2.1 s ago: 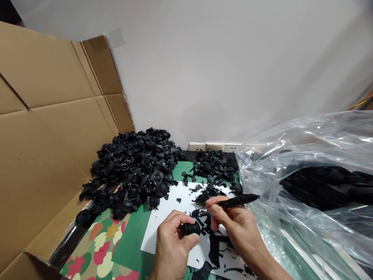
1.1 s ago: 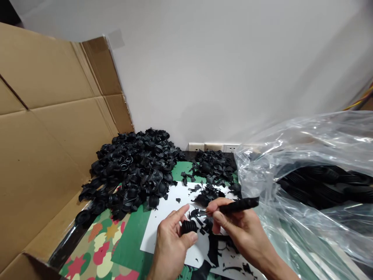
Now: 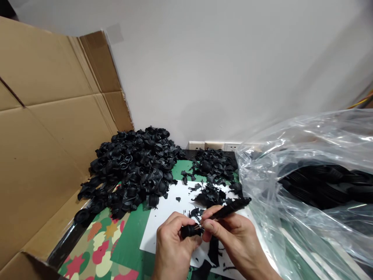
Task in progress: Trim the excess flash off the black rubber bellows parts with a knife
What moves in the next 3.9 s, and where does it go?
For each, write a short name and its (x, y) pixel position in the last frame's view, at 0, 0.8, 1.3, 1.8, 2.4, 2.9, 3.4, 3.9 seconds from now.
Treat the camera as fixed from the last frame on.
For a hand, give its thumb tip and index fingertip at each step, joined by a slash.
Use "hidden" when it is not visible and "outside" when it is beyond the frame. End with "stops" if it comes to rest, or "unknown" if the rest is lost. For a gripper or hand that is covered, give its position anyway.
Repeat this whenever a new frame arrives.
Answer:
black-handled trimming knife: (227, 209) (239, 199) (212, 211) (216, 210) (217, 214) (230, 207) (230, 201) (228, 201)
black rubber bellows: (191, 231) (191, 230) (193, 228) (194, 225) (190, 227) (188, 224) (188, 223) (181, 220)
left hand: (201, 235)/(199, 229) (197, 241)/(197, 225) (201, 241)/(196, 218) (198, 232)/(192, 215) (194, 232)/(192, 221) (193, 233)/(191, 220) (192, 230)/(188, 216) (181, 215)/(181, 209)
right hand: (204, 218)/(204, 220) (214, 205)/(214, 208) (195, 225)/(202, 236) (198, 221)/(204, 232) (196, 222)/(202, 231) (208, 214)/(208, 211) (212, 206)/(213, 213) (213, 207)/(210, 211)

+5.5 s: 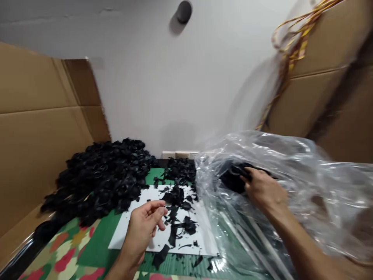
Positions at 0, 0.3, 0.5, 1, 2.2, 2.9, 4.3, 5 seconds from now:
black-handled trimming knife: (246, 174) (231, 184) (209, 187) (189, 184) (167, 198) (168, 201) (167, 203) (179, 180)
black rubber bellows: (174, 195) (174, 195) (174, 195) (166, 196) (155, 203) (154, 205) (152, 205) (164, 243)
left hand: (165, 205)/(165, 205) (162, 222)/(164, 227) (169, 212)/(174, 212) (166, 189)/(161, 193) (164, 210)/(159, 205) (160, 201)/(162, 207) (147, 201)/(158, 207) (156, 226)/(156, 236)
right hand: (242, 176)/(238, 170) (225, 185)/(224, 181) (203, 186)/(202, 186) (181, 185)/(180, 186) (161, 199)/(162, 200) (162, 200)/(161, 205) (159, 203)/(159, 208) (172, 185)/(173, 192)

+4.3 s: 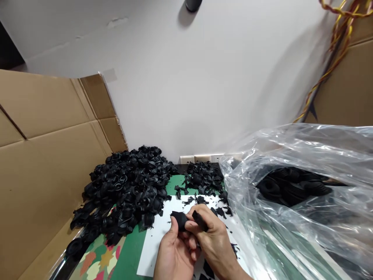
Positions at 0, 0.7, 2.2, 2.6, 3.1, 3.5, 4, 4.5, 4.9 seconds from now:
black-handled trimming knife: (199, 221) (209, 191) (213, 192) (214, 205) (199, 232) (217, 202) (207, 234) (216, 222) (204, 249)
black rubber bellows: (180, 221) (203, 274) (199, 249) (187, 231) (188, 235) (182, 240) (187, 231) (189, 237) (194, 243)
left hand: (175, 215)/(188, 224) (192, 253)/(193, 264) (202, 245)/(202, 257) (190, 238)/(187, 240) (198, 240)/(201, 255) (185, 239)/(186, 247) (183, 230)/(183, 223) (183, 229)/(190, 227) (194, 237)/(198, 233)
right hand: (189, 220)/(190, 227) (201, 197)/(204, 206) (204, 196)/(207, 204) (205, 207)/(203, 206) (204, 222)/(203, 227) (211, 201)/(209, 201) (193, 233)/(195, 241) (201, 220)/(202, 227) (201, 233)/(198, 241)

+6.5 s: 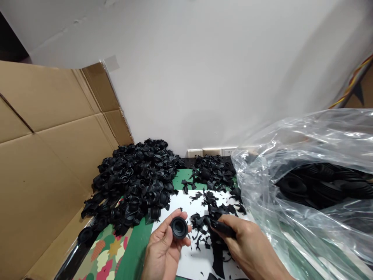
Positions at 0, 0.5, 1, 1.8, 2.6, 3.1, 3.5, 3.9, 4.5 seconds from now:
black-handled trimming knife: (221, 228) (234, 214) (240, 212) (226, 219) (225, 240) (230, 229) (236, 213) (220, 223) (210, 231)
black rubber bellows: (179, 228) (178, 231) (182, 234) (181, 236) (193, 239) (193, 239) (189, 239) (187, 236) (191, 237)
left hand: (172, 224)/(177, 212) (172, 225)/(177, 213) (175, 228)/(180, 216) (175, 230)/(180, 217) (189, 233)/(194, 225) (187, 231)/(193, 224) (183, 231)/(189, 222) (181, 228)/(186, 221) (188, 237)/(188, 223)
right hand: (223, 227)/(218, 234) (222, 214)/(218, 217) (230, 211)/(219, 216) (211, 226)/(211, 234) (204, 241)/(203, 239) (209, 231)/(209, 230) (219, 214)/(218, 231) (204, 230)/(205, 233) (197, 250)/(197, 242)

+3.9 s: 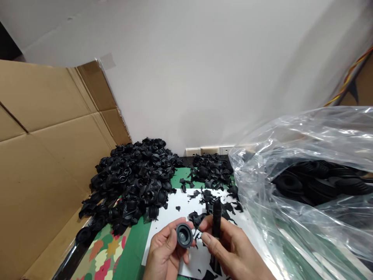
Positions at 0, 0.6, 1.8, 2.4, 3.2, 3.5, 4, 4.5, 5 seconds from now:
black-handled trimming knife: (217, 222) (207, 230) (210, 227) (210, 228) (207, 230) (206, 230) (208, 230) (203, 238) (209, 237)
black rubber bellows: (184, 235) (188, 236) (190, 240) (189, 240) (188, 243) (187, 244) (184, 243) (177, 241) (190, 236)
left hand: (178, 227)/(184, 220) (185, 236)/(186, 222) (194, 246)/(186, 230) (190, 248)/(182, 233) (188, 249)/(186, 239) (188, 250)/(186, 241) (184, 248)/(182, 240) (183, 236)/(179, 235) (181, 223)/(189, 241)
right hand: (201, 229)/(202, 231) (194, 249)/(194, 241) (194, 237)/(202, 247) (194, 236)/(202, 248) (192, 238)/(199, 250) (190, 238)/(197, 251) (192, 234)/(201, 249) (188, 255)/(191, 252) (193, 245)/(193, 252)

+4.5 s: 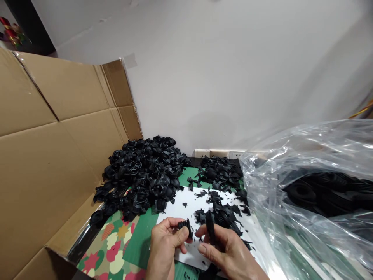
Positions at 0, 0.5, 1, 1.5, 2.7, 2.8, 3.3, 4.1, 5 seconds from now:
black-handled trimming knife: (210, 229) (216, 228) (220, 222) (221, 217) (238, 221) (238, 221) (234, 257) (222, 217) (240, 210)
black rubber bellows: (185, 229) (198, 226) (198, 228) (197, 225) (197, 233) (198, 233) (207, 252) (204, 232) (206, 235)
left hand: (191, 225)/(187, 225) (190, 213)/(196, 231) (205, 239)/(202, 218) (197, 229)/(193, 218) (201, 235)/(201, 231) (202, 236)/(201, 232) (211, 251)/(209, 248) (211, 239)/(208, 231) (213, 239)/(211, 235)
right hand: (196, 241)/(198, 240) (201, 234)/(200, 240) (204, 226)/(207, 237) (204, 223)/(207, 232) (216, 221)/(215, 218) (217, 220)/(216, 218) (218, 230)/(215, 232) (211, 221)/(220, 233) (231, 207)/(218, 210)

